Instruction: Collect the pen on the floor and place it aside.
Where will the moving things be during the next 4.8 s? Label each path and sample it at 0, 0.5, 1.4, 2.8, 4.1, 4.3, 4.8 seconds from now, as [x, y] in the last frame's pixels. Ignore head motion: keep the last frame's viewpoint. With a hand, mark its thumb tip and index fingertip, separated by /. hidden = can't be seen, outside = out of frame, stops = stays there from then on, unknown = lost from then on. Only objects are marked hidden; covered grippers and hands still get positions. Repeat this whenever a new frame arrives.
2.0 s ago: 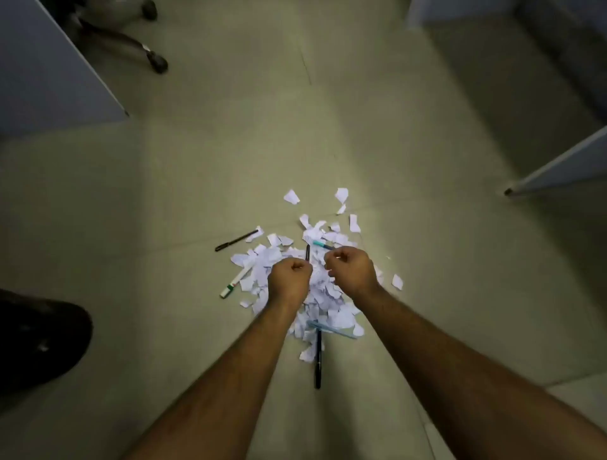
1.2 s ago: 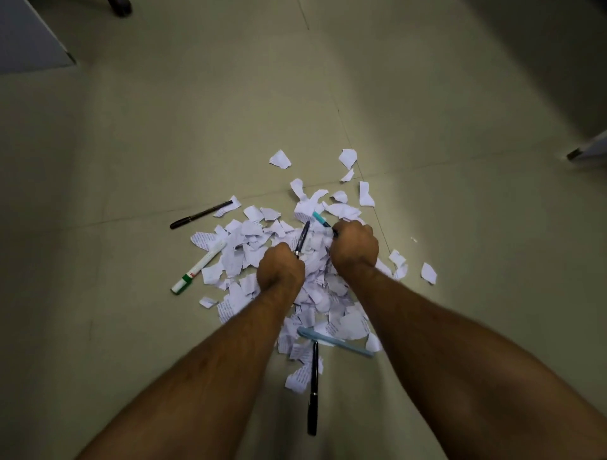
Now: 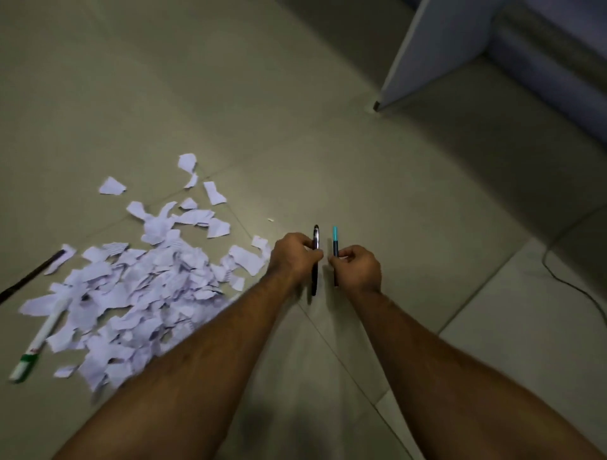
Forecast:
black pen with silver trim: [315, 259] [344, 265] stops
dark pen with teal cap: [336, 256] [355, 271] stops
thick black pen: hidden hidden [204, 402] [363, 288] hidden hidden hidden
light blue pen: [200, 350] [200, 350] [208, 352] [368, 287] hidden hidden hidden
white marker with green cap: [40, 339] [40, 339] [40, 339] [40, 339] [15, 341] [8, 340] outside
slim black pen: [31, 276] [31, 276] [31, 276] [31, 276] [31, 276] [37, 273] [46, 283]
left hand: [322, 251]/[317, 248] [315, 259]/[313, 263] [210, 382]/[200, 382] [357, 290]/[355, 291] [19, 349]/[16, 357] [7, 349]/[10, 356] outside/[1, 354]
right hand: [331, 257]/[336, 258] [351, 270]/[348, 272] [223, 347]/[216, 338] [369, 294]/[368, 288] [42, 304]/[42, 293] [34, 296]/[22, 288] [27, 292]/[31, 286]

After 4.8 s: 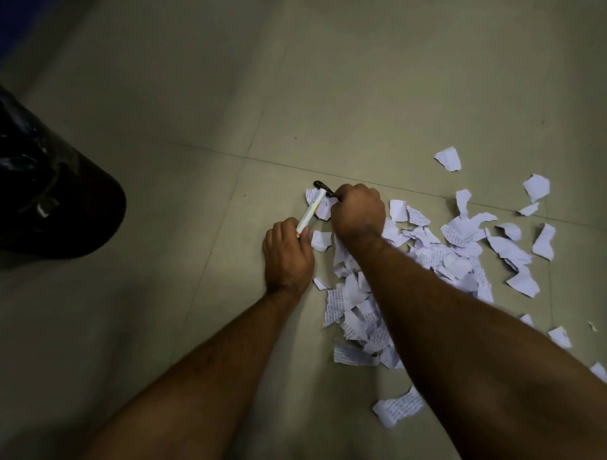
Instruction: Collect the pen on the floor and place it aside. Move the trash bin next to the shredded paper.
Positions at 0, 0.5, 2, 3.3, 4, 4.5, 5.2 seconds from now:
white marker with green cap: [304, 222] [304, 222] outside hidden hidden hidden hidden
slim black pen: [335, 195] [341, 214] outside hidden hidden hidden hidden
black trash bin with liner: [52, 185] [52, 185] [52, 185] [52, 185] outside [65, 185] [125, 186]
left hand: [302, 229]/[297, 231] [303, 230]/[296, 232] outside [256, 256]/[227, 235] outside [64, 243]/[58, 238] [305, 259]/[310, 254]
right hand: [342, 201]/[341, 197] [338, 220]/[345, 221] outside [295, 266]/[300, 261] [108, 252]/[121, 243] [102, 179]/[134, 185] [348, 223]/[352, 220]

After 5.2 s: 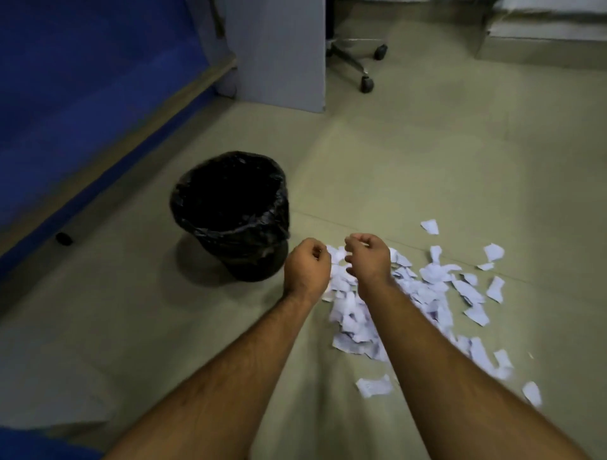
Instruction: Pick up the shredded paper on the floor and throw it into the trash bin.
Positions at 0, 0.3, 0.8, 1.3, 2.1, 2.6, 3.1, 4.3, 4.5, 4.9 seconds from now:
shredded white paper: [413, 304] [413, 304] [398, 317] [396, 302] [298, 172] [235, 182] [354, 287] [392, 307] [395, 309] [388, 321]
left hand: [322, 253]/[325, 252] [392, 317]/[383, 291] [383, 326]/[385, 311] [376, 290]/[382, 286] [290, 178]/[290, 173] [229, 176]/[226, 173] [293, 174]/[295, 180] [387, 336]/[377, 285] [386, 329]/[378, 305] [371, 315]/[373, 313]
right hand: [346, 239]/[349, 239] [407, 317]/[415, 309] [403, 331]/[408, 320] [416, 304]/[415, 311] [306, 166]/[311, 175] [231, 178]/[241, 174] [304, 174]/[305, 168] [385, 315]/[405, 294] [384, 320]/[405, 300] [390, 325]/[393, 320]

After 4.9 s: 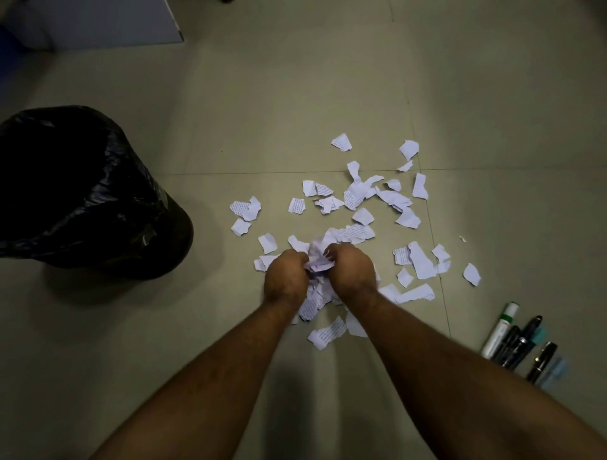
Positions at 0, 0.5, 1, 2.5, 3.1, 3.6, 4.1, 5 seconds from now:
shredded white paper: [320, 261] [301, 217] [65, 77] [301, 183] [301, 183] [332, 270] [354, 279] [335, 285]
left hand: [302, 261]/[304, 258] [282, 219]/[281, 223] [87, 99]/[81, 121] [6, 152]/[18, 133] [279, 204]/[274, 188] [325, 296]/[296, 262] [340, 283]/[328, 244] [334, 303]/[327, 283]
right hand: [324, 263]/[326, 256] [326, 222]/[320, 222] [97, 93]/[124, 123] [35, 120]/[36, 114] [295, 182]/[296, 176] [338, 278]/[377, 262] [371, 265]/[407, 244] [340, 286]/[338, 282]

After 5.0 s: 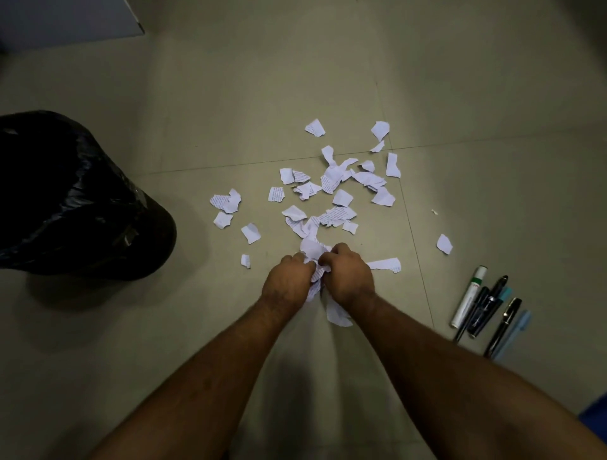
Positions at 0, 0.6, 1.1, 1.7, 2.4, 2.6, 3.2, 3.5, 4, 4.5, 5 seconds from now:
shredded white paper: [317, 266] [289, 226] outside outside [297, 192] [297, 192] [324, 280] [320, 255] [315, 241] [307, 269] [295, 261]
left hand: [319, 283]/[311, 265] [276, 233]/[282, 236] [52, 119]/[50, 138] outside/[4, 169] [189, 188]/[192, 173] [282, 271]/[279, 257] [316, 286]/[312, 257] [320, 267]/[318, 252] [320, 254]/[315, 217] [304, 270]/[301, 263] [280, 255]/[283, 250]
right hand: [323, 267]/[321, 263] [302, 233]/[297, 229] [70, 121]/[72, 124] outside/[0, 144] [201, 153]/[205, 148] [294, 246]/[306, 235] [345, 275]/[358, 254] [331, 259]/[339, 243] [318, 235]/[319, 223] [308, 262]/[311, 260] [310, 250]/[304, 246]

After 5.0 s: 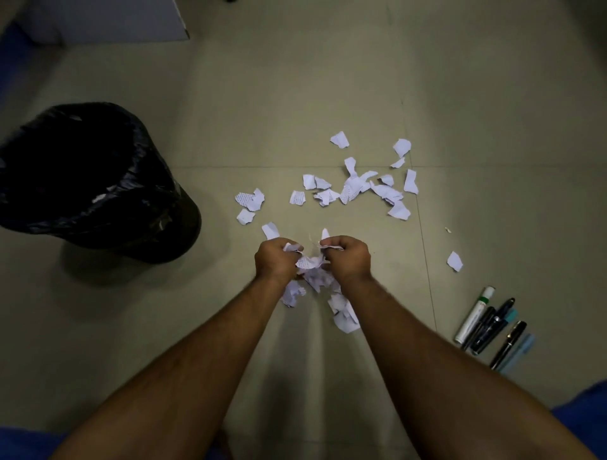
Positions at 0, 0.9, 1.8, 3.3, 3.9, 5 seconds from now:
shredded white paper: [312, 261] [74, 172] [337, 199] [329, 249] [350, 204] [350, 204]
left hand: [298, 254]/[302, 249] [42, 159]/[40, 150] [299, 283]/[290, 265] [339, 286]/[345, 276] [423, 257]/[432, 248] [394, 240]/[404, 231]
right hand: [326, 253]/[321, 248] [43, 131]/[50, 132] [334, 274]/[348, 263] [382, 292]/[398, 271] [413, 275]/[441, 267] [403, 246]/[424, 237]

